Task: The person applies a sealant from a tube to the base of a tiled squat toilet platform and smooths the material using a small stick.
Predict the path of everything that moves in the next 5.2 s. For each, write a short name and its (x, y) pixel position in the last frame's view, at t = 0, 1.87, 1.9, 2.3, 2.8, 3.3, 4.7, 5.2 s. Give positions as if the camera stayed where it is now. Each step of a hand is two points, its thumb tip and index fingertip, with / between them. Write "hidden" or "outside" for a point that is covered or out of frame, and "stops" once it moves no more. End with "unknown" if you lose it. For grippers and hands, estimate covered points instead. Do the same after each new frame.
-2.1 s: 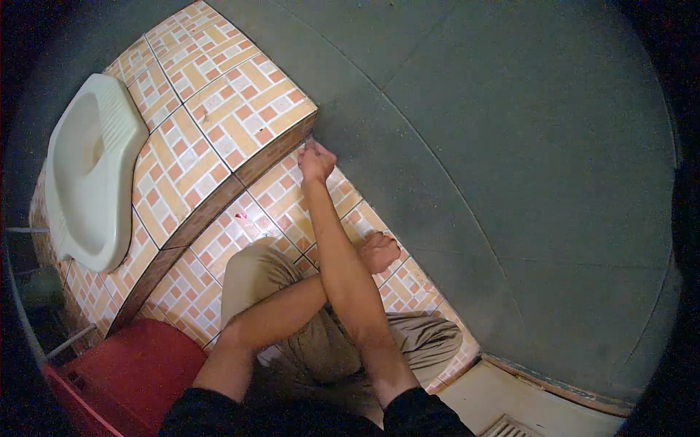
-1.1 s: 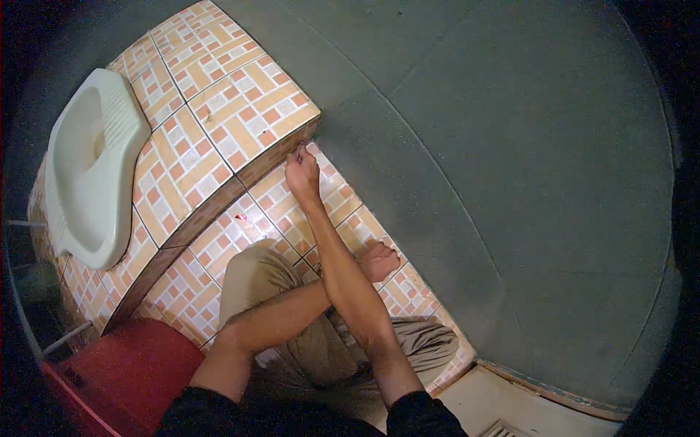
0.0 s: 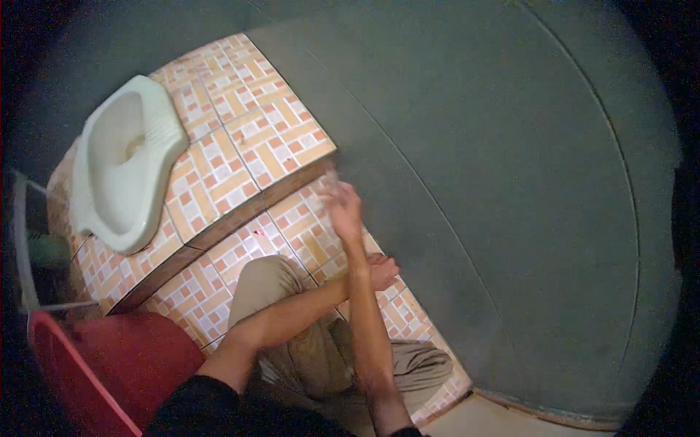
small applicator stick: (331, 176) (302, 179) (303, 179) (307, 175) stops
left hand: (385, 276)/(381, 272) (306, 181)/(292, 185) (306, 182)/(293, 186) (310, 182)/(299, 180) (311, 175)/(305, 180) (305, 171)/(305, 174) stops
right hand: (326, 197)/(324, 182) (348, 280)/(342, 277) stops

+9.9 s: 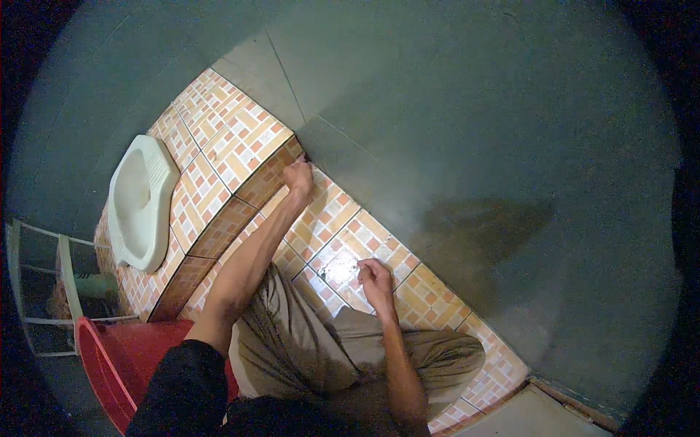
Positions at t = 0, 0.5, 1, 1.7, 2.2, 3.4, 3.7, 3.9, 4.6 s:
left hand: (308, 161)/(311, 172) (299, 161)/(304, 168) (305, 161)/(308, 170) (302, 162)/(304, 171) (297, 160)/(302, 168) stops

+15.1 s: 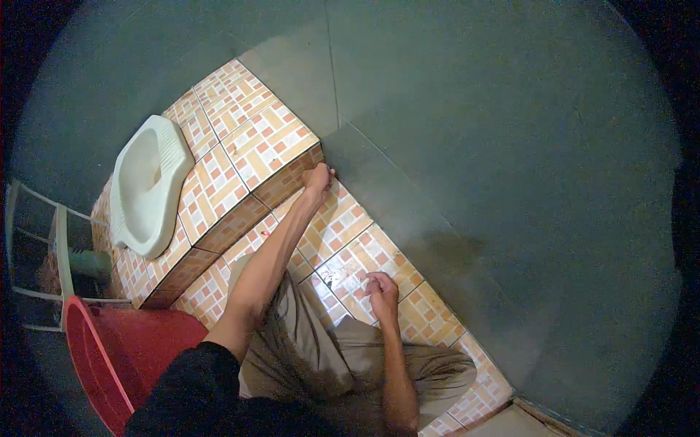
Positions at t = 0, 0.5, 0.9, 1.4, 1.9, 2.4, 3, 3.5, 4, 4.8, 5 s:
small applicator stick: (329, 168) (323, 167) (325, 167) (325, 168) (323, 167) (326, 168) (329, 168) (324, 168) (317, 167) (314, 164) (320, 165)

